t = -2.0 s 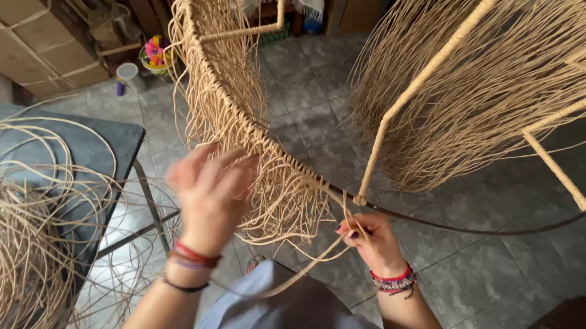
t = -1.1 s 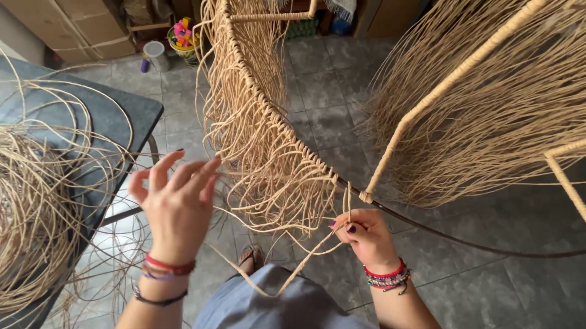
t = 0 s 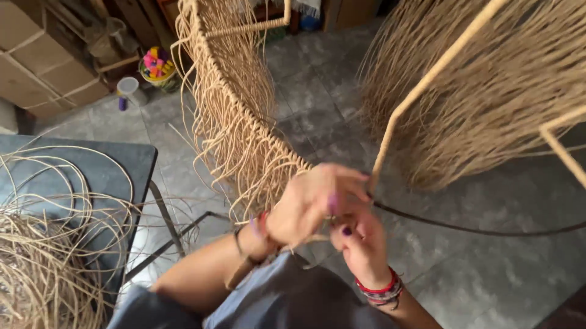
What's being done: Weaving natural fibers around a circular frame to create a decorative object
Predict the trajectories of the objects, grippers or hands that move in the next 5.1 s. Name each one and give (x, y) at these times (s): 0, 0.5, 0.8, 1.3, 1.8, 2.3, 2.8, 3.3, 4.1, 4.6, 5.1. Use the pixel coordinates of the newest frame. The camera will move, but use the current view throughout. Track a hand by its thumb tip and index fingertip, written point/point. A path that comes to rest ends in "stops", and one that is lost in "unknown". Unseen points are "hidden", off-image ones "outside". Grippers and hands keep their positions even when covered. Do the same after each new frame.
tan fiber strand: (316, 239) (330, 107) (323, 94) (275, 210) (267, 225) (247, 239) (377, 260) (377, 260) (377, 260) hidden hidden
left hand: (330, 195)/(364, 197) (343, 126)/(329, 158) (335, 109)/(327, 145) (298, 247)/(305, 270) (293, 238)/(288, 250) (336, 220)/(359, 208) (352, 184)/(355, 161) (389, 212)/(373, 187) (369, 251)/(368, 213) (182, 319)/(169, 298) outside
right hand: (345, 228)/(331, 210) (351, 241)/(343, 229) (351, 248)/(338, 245) (332, 268)/(330, 259) (336, 209)/(342, 204) (359, 187)/(367, 180) (377, 196)/(379, 190) (406, 214)/(410, 212) (397, 250)/(395, 218) (218, 322)/(193, 317) outside

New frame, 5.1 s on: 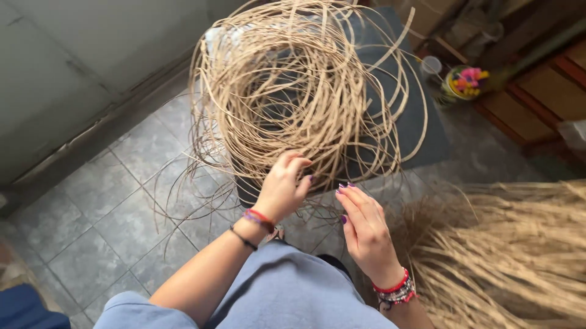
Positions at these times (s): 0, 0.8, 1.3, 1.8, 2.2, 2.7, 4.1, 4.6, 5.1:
tan fiber strand: hidden (344, 137) (373, 114) (407, 145) (358, 119) (386, 181) (350, 130) (340, 144) (364, 123)
left hand: (309, 178)/(309, 163) (339, 155)/(341, 153) (343, 170)/(350, 180) (374, 123)/(395, 112) (398, 141)/(420, 145) (379, 143)/(395, 161) (346, 62)/(362, 75) (349, 50)/(368, 59) (335, 18)/(345, 15)
right hand: (349, 217)/(338, 195) (359, 131)/(361, 115) (384, 132)/(380, 138) (424, 167)/(411, 172) (411, 195)/(431, 176) (381, 235)/(377, 220) (372, 164)/(364, 153) (383, 178)/(374, 164) (396, 179)/(380, 174)

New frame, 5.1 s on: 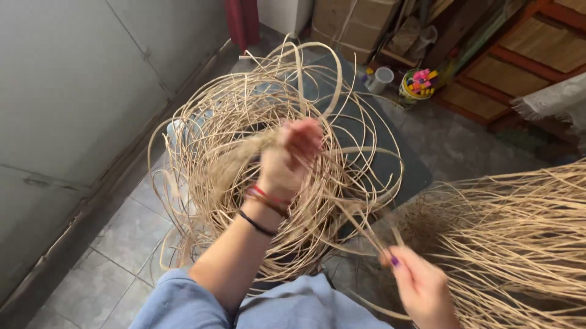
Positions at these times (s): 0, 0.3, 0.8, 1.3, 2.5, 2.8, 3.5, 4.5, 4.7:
tan fiber strand: (353, 219) (335, 245) (341, 254) (363, 254) (364, 254) (353, 275) (330, 207) (329, 203) (317, 198)
left hand: (295, 123)/(305, 124) (329, 149)/(351, 153) (302, 129)/(324, 122) (341, 162)/(369, 150) (356, 174)/(376, 160) (338, 154)/(364, 145) (339, 204)/(356, 186) (306, 110)/(306, 103) (290, 107)/(284, 97)
right hand: (399, 262)/(382, 259) (377, 228)/(366, 217) (417, 260)/(403, 249) (379, 205)/(366, 193) (376, 193)/(366, 178) (401, 253)/(392, 238) (375, 219)/(362, 206) (383, 228)/(374, 216) (368, 226)/(358, 217)

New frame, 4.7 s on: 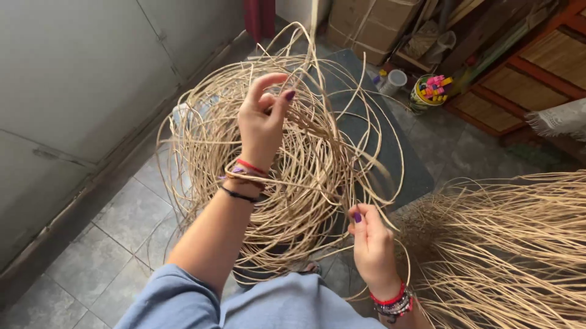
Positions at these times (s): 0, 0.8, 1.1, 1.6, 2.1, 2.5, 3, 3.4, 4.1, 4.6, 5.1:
tan fiber strand: (311, 186) (299, 184) (296, 168) (292, 137) (273, 134) (271, 139) (266, 148) (263, 150) (261, 123) (317, 160) (398, 299)
left hand: (291, 93)/(286, 81) (309, 150)/(295, 143) (281, 155)/(281, 145) (271, 151)/(269, 149) (252, 159)/(250, 158) (249, 162)/(246, 163) (252, 166)/(250, 168) (248, 167)/(245, 169) (216, 169)/(217, 162) (291, 212)/(297, 214) (368, 305)/(384, 295)
right hand: (360, 220)/(352, 211) (314, 191)/(309, 190) (315, 186)/(306, 187) (321, 135)/(325, 133) (303, 142)/(310, 123) (307, 127)/(307, 130) (288, 138)/(287, 138) (286, 134)/(287, 134) (308, 142)/(303, 149) (326, 193)/(318, 193) (389, 313)/(377, 304)

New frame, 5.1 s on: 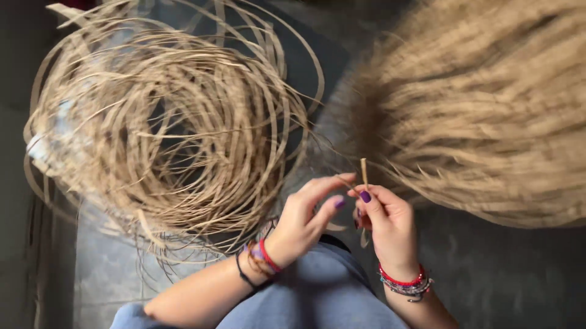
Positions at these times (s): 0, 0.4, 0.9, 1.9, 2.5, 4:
tan fiber strand: (364, 175) (431, 252) (501, 281) outside outside (532, 285)
left hand: (341, 200)/(351, 182) (445, 249)/(459, 251) (498, 209)/(506, 216) outside/(527, 296) outside/(539, 312) (503, 247)/(499, 244)
right hand: (364, 193)/(352, 192) (428, 264)/(410, 265) outside outside outside outside

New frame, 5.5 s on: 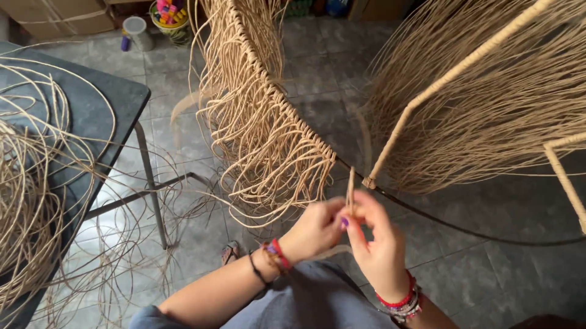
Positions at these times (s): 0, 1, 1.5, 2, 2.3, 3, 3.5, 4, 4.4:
tan fiber strand: (351, 190) (375, 175) (336, 211) (333, 183) (301, 205) (272, 200) (318, 148) (318, 140) (324, 137)
left hand: (351, 213)/(349, 222) (331, 226)/(328, 211) (315, 176)/(317, 177) (333, 182)/(333, 161) (200, 158)/(196, 133) (308, 189)/(332, 162) (312, 107)/(321, 114) (321, 98)/(323, 104) (332, 102)/(329, 106)
right hand: (349, 220)/(355, 195) (345, 203)/(336, 208) (336, 200)/(333, 203) (326, 193)/(320, 196) (324, 194)/(314, 191) (321, 180)/(319, 193) (318, 190)/(325, 183) (316, 198)/(319, 191) (319, 198)/(320, 191)

